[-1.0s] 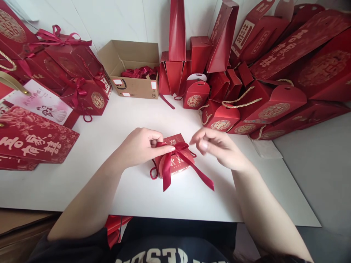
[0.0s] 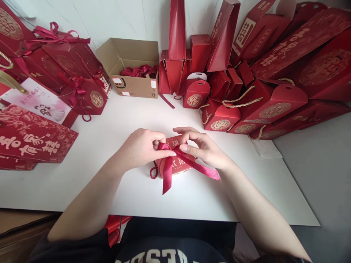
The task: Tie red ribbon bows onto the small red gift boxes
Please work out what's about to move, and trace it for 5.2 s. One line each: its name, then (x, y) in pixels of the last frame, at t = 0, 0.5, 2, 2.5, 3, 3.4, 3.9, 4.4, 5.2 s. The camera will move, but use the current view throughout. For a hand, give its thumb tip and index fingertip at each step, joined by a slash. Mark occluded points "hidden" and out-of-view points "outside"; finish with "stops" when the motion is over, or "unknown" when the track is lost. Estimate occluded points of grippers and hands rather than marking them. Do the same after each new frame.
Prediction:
left hand: (174, 154)/(155, 153) (175, 155)/(156, 153) (168, 145)/(153, 155) (169, 141)/(156, 152) (168, 137)/(157, 149) (170, 139)/(153, 148) (170, 139)/(154, 149) (172, 142)/(158, 148) (168, 157)/(152, 155)
right hand: (180, 145)/(184, 150) (181, 148)/(187, 157) (189, 147)/(197, 158) (187, 142)/(190, 148) (185, 146)/(191, 149) (187, 143)/(203, 159) (192, 153)/(205, 162) (199, 136)/(197, 141) (186, 147)/(186, 151)

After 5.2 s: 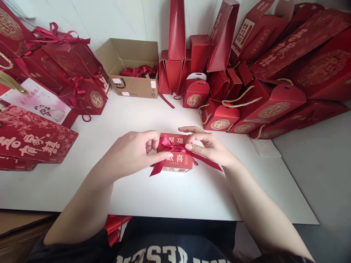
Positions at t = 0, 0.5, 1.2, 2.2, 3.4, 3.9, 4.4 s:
small red gift box with gold characters: (175, 153) (176, 154) (175, 158) (177, 158) (175, 154) (175, 153) (168, 150)
red satin ribbon bow: (174, 148) (176, 148) (175, 153) (177, 153) (175, 147) (173, 147) (166, 143)
left hand: (169, 157)/(153, 155) (169, 151)/(162, 158) (164, 159)/(148, 163) (168, 153)/(162, 158) (168, 140)/(155, 148) (169, 141)/(158, 152) (164, 136)/(149, 147)
right hand: (187, 147)/(186, 150) (187, 143)/(189, 150) (187, 138)/(185, 151) (188, 147)/(191, 157) (190, 141)/(195, 155) (183, 150)/(184, 146) (169, 166)/(163, 156)

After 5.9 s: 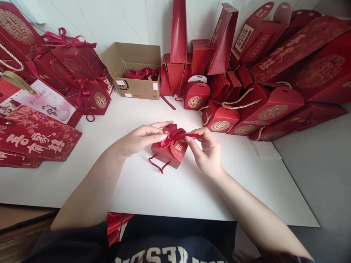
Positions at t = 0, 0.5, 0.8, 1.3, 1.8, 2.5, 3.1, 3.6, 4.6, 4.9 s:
small red gift box with gold characters: (171, 148) (166, 149) (166, 149) (168, 148) (171, 148) (170, 158) (172, 155) (173, 155) (177, 162) (178, 161)
red satin ribbon bow: (171, 137) (169, 137) (169, 137) (169, 137) (169, 141) (167, 152) (169, 150) (170, 150) (176, 157) (177, 156)
left hand: (169, 138)/(169, 148) (164, 135)/(167, 147) (166, 137)/(158, 150) (172, 141)/(172, 144) (172, 149)/(168, 148) (165, 158)/(154, 151) (165, 158)/(154, 153) (165, 158)/(157, 154) (171, 166)/(163, 161) (171, 166)/(166, 163)
right hand: (187, 139)/(188, 138) (181, 155)/(179, 155) (181, 159)/(178, 160) (176, 163)/(172, 165) (159, 180)/(158, 183) (181, 147)/(183, 152) (185, 144)/(196, 156) (199, 148)/(208, 157) (186, 150)/(193, 161) (186, 149)/(194, 160)

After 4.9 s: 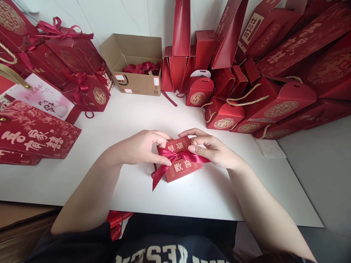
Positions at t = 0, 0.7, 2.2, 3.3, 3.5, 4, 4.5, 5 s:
small red gift box with gold characters: (180, 159) (179, 158) (174, 157) (177, 152) (177, 151) (178, 151) (180, 155) (177, 158)
red satin ribbon bow: (179, 155) (179, 152) (176, 151) (177, 144) (177, 144) (178, 146) (179, 150) (177, 154)
left hand: (173, 165)/(167, 161) (177, 153)/(166, 156) (173, 150)/(163, 153) (172, 138)/(169, 130) (164, 136)/(152, 145) (165, 158)/(152, 160) (164, 162)/(150, 160) (153, 172)/(150, 168)
right hand: (189, 147)/(196, 158) (192, 143)/(198, 155) (193, 153)/(204, 163) (204, 166)/(210, 169) (204, 137)/(201, 143) (192, 143)/(195, 146) (191, 141)/(198, 149) (190, 143)/(196, 152)

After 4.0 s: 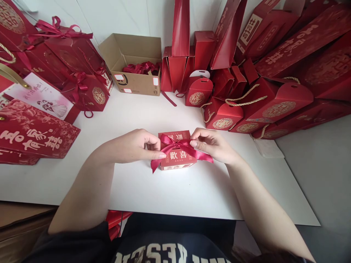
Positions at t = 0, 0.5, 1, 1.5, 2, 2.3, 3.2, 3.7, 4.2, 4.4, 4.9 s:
small red gift box with gold characters: (177, 151) (178, 155) (176, 158) (176, 159) (177, 159) (177, 159) (176, 154) (177, 155) (176, 151) (175, 150) (175, 153)
red satin ribbon bow: (177, 145) (178, 150) (176, 154) (179, 152) (178, 153) (178, 153) (174, 149) (175, 149) (175, 145) (175, 144) (175, 147)
left hand: (164, 158)/(151, 159) (163, 162)/(149, 160) (152, 172)/(149, 167) (177, 148)/(174, 146) (174, 153)/(173, 150) (170, 152)/(165, 154) (173, 141)/(166, 153) (173, 140)/(169, 154) (173, 134)/(161, 149) (169, 133)/(157, 147) (176, 137)/(171, 147)
right hand: (191, 143)/(194, 146) (190, 141)/(197, 149) (189, 142)/(195, 152) (188, 145)/(190, 152) (190, 139)/(192, 149) (188, 150)/(192, 154) (182, 147)/(182, 147) (186, 145)/(193, 155) (191, 142)/(200, 154) (190, 146)/(201, 158) (204, 141)/(199, 143)

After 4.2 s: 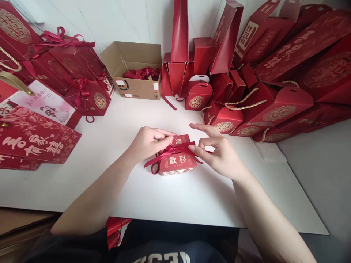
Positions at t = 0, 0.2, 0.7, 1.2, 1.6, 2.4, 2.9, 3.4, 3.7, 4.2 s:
small red gift box with gold characters: (177, 156) (176, 155) (176, 158) (175, 159) (178, 160) (177, 166) (178, 166) (180, 161) (171, 158) (167, 153)
red satin ribbon bow: (175, 150) (175, 148) (176, 152) (175, 154) (177, 156) (177, 161) (179, 161) (179, 156) (174, 152) (168, 149)
left hand: (173, 139)/(161, 154) (169, 137)/(157, 152) (176, 142)/(172, 152) (165, 156)/(166, 138) (168, 162)/(155, 164) (163, 172)/(149, 173) (178, 163)/(167, 156) (177, 144)/(170, 158) (173, 141)/(156, 150) (171, 149)/(150, 147)
right hand: (191, 147)/(201, 159) (191, 150)/(202, 163) (205, 145)/(199, 147) (189, 156)/(192, 150) (191, 153)/(195, 160) (187, 152)/(195, 162) (189, 148)/(197, 160) (208, 134)/(201, 134) (172, 188)/(176, 188) (167, 170)/(160, 169)

